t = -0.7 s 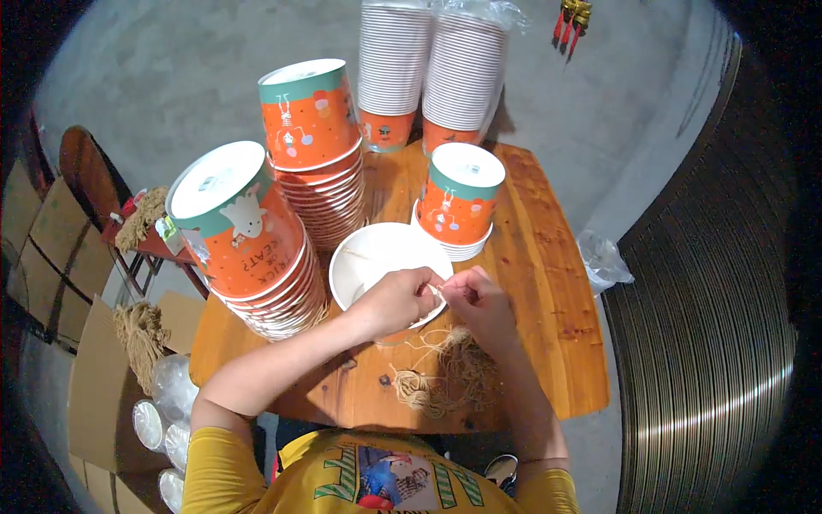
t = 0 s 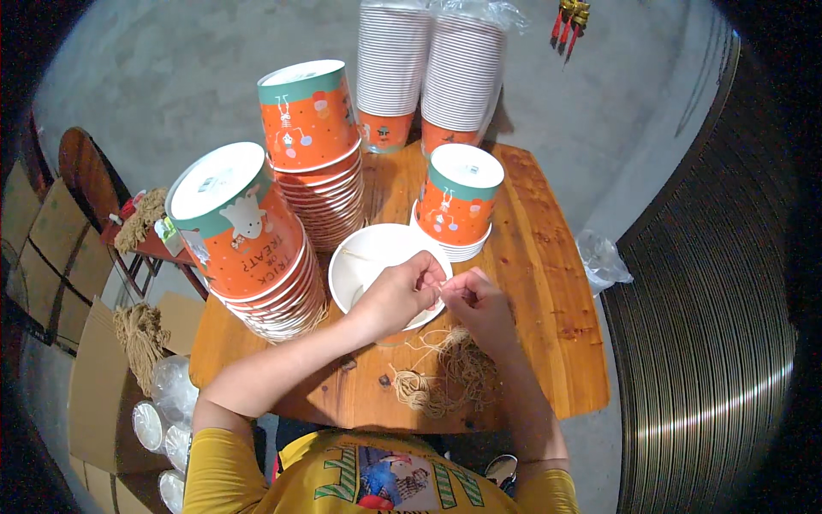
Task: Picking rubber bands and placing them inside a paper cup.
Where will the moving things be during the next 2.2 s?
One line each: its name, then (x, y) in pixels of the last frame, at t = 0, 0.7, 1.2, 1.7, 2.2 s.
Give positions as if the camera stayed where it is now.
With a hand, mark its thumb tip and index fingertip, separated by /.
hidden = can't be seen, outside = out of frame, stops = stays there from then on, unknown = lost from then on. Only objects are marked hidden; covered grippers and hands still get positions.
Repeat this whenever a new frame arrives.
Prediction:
left hand: (437, 293)/(435, 285) (433, 288)/(434, 267) (436, 290)/(433, 267) (438, 296)/(434, 271) (440, 297)/(438, 275)

